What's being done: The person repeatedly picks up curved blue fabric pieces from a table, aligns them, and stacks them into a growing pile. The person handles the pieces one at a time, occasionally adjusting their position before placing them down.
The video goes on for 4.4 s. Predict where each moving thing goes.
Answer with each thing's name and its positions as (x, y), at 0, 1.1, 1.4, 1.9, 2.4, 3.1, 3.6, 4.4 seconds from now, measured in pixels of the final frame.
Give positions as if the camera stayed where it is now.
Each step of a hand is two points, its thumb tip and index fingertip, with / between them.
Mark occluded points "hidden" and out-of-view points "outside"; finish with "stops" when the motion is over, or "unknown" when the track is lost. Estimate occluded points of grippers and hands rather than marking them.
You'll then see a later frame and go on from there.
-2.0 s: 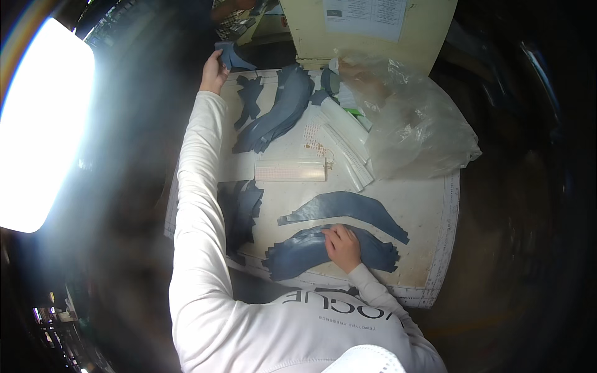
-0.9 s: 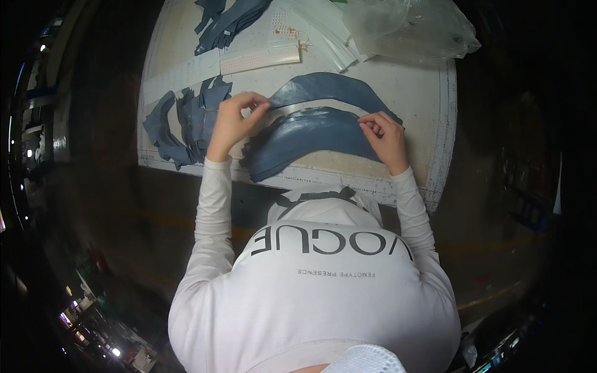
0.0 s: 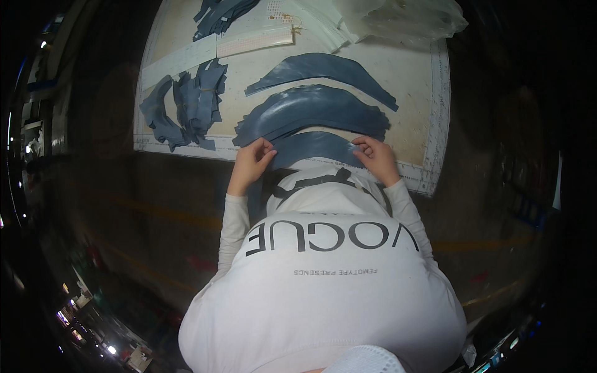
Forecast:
curved blue fabric piece: (314, 145) (316, 105) (312, 66) (315, 65) (315, 65) (315, 65) (315, 65) hidden
curved blue fabric piece: hidden hidden hidden (309, 108) (308, 112) (319, 116) (319, 110) (315, 65)
left hand: (274, 152)/(268, 151) (271, 111)/(266, 106) (261, 70)/(256, 61) (250, 116)/(248, 115) (268, 135)/(264, 129) (273, 129)/(271, 117) (277, 126)/(268, 120) (250, 89)/(248, 85)
right hand: (355, 153)/(356, 144) (358, 109)/(363, 103) (361, 70)/(363, 67) (360, 87)/(362, 79) (346, 124)/(352, 117) (367, 129)/(368, 121) (359, 122)/(365, 114) (365, 75)/(368, 66)

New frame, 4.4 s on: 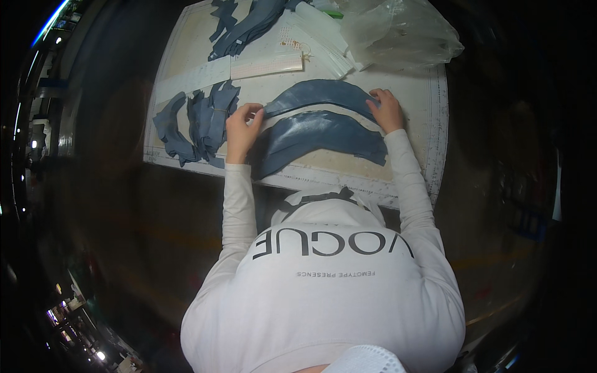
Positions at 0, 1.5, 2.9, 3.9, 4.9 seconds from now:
curved blue fabric piece: (320, 131) (300, 160) (315, 116) (322, 91) (322, 90)
left hand: (261, 112)/(259, 107) (260, 157)/(257, 154) (302, 125)/(297, 93) (263, 104)/(262, 97) (284, 154)/(277, 143)
right hand: (368, 101)/(371, 93) (351, 171)/(353, 168) (338, 112)/(341, 106) (373, 109)/(374, 100) (359, 164)/(362, 156)

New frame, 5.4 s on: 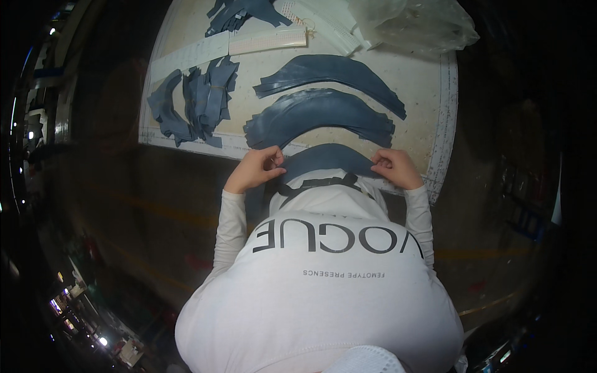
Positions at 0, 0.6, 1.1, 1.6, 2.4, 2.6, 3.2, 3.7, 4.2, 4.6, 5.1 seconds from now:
curved blue fabric piece: (326, 157) (326, 111) (323, 113) (325, 98) (327, 69) stops
curved blue fabric piece: hidden hidden hidden hidden hidden (321, 110) (319, 111) (321, 163) (319, 111) (316, 112) (335, 112)
left hand: (283, 172)/(277, 164) (281, 127)/(275, 115) (288, 133)/(278, 119) (280, 107)/(274, 101) (294, 89)/(284, 62) (280, 94)/(267, 78) (282, 138)/(280, 130) (282, 170)/(282, 161) (279, 133)/(274, 121) (277, 131)/(269, 123) (304, 133)/(294, 119)
right hand: (374, 170)/(377, 164) (372, 119)/(373, 109) (362, 120)/(368, 105) (372, 106)/(376, 101) (364, 94)/(369, 68) (361, 102)/(367, 87) (350, 123)/(357, 106) (365, 151)/(362, 145) (355, 109)/(353, 96) (352, 110)/(357, 101) (379, 113)/(384, 110)

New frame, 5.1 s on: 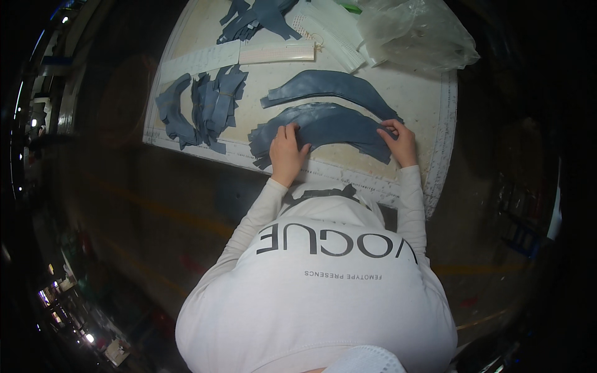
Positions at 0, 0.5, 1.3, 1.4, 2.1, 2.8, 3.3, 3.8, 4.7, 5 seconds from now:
curved blue fabric piece: (338, 126) (339, 102) (331, 84) (331, 84) (331, 84) (331, 84) (331, 84) (331, 84) (331, 84) hidden
curved blue fabric piece: hidden hidden (320, 123) (321, 124) (312, 120) (306, 153) (328, 150) (331, 160) (319, 118) (329, 87)
left hand: (306, 145)/(297, 131) (287, 108)/(285, 99) (282, 136)/(272, 129) (283, 143)/(272, 135) (271, 125)/(267, 118) (259, 153)/(257, 142) (297, 159)/(294, 142) (300, 171)/(292, 162) (274, 118)/(270, 112) (281, 86)/(279, 82)
right hand: (379, 129)/(384, 126) (389, 109)/(392, 108) (357, 127)/(360, 115) (355, 129)/(359, 117) (354, 124)/(358, 118) (354, 170)/(358, 165) (362, 164)/(365, 156) (363, 169)/(367, 162) (359, 127)/(365, 121) (369, 97)/(374, 94)

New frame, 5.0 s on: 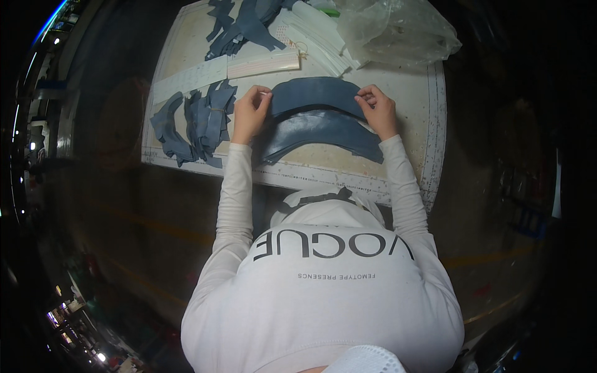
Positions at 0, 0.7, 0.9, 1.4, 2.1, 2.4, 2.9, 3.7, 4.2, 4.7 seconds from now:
curved blue fabric piece: (319, 127) (308, 126) (306, 130) (307, 144) (310, 129) (312, 127) (311, 94) (317, 90) stops
curved blue fabric piece: hidden hidden hidden hidden hidden hidden (316, 131) (314, 131) (307, 160) (311, 128)
left hand: (270, 98)/(268, 94) (276, 137)/(271, 126) (276, 143)/(267, 128) (274, 151)/(264, 140) (265, 138)/(263, 130) (274, 135)/(270, 124) (268, 99)/(264, 90) (282, 140)/(279, 132) (270, 165)/(266, 156) (271, 137)/(267, 128)
right hand: (356, 99)/(361, 96) (336, 131)/(339, 120) (335, 137)/(339, 128) (345, 164)/(350, 157) (357, 137)/(356, 125) (346, 132)/(347, 116) (354, 94)/(356, 88) (342, 133)/(344, 118) (350, 161)/(351, 155) (346, 137)/(349, 127)

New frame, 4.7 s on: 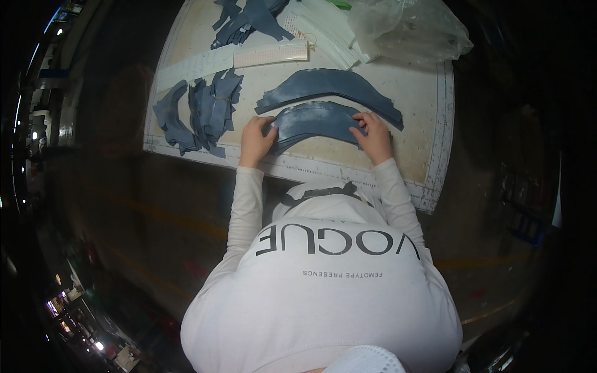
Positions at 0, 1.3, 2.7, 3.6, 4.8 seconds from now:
curved blue fabric piece: (317, 120) (326, 81) (326, 81) hidden hidden
curved blue fabric piece: hidden (322, 119) (319, 123) (330, 153) (330, 153)
left hand: (276, 128)/(272, 119) (293, 133)/(282, 122) (283, 140)/(277, 129) (319, 134)/(322, 136) (326, 113)/(329, 113)
right hand: (352, 131)/(356, 121) (352, 130)/(355, 114) (357, 136)/(360, 124) (353, 127)/(354, 111) (334, 109)/(330, 110)

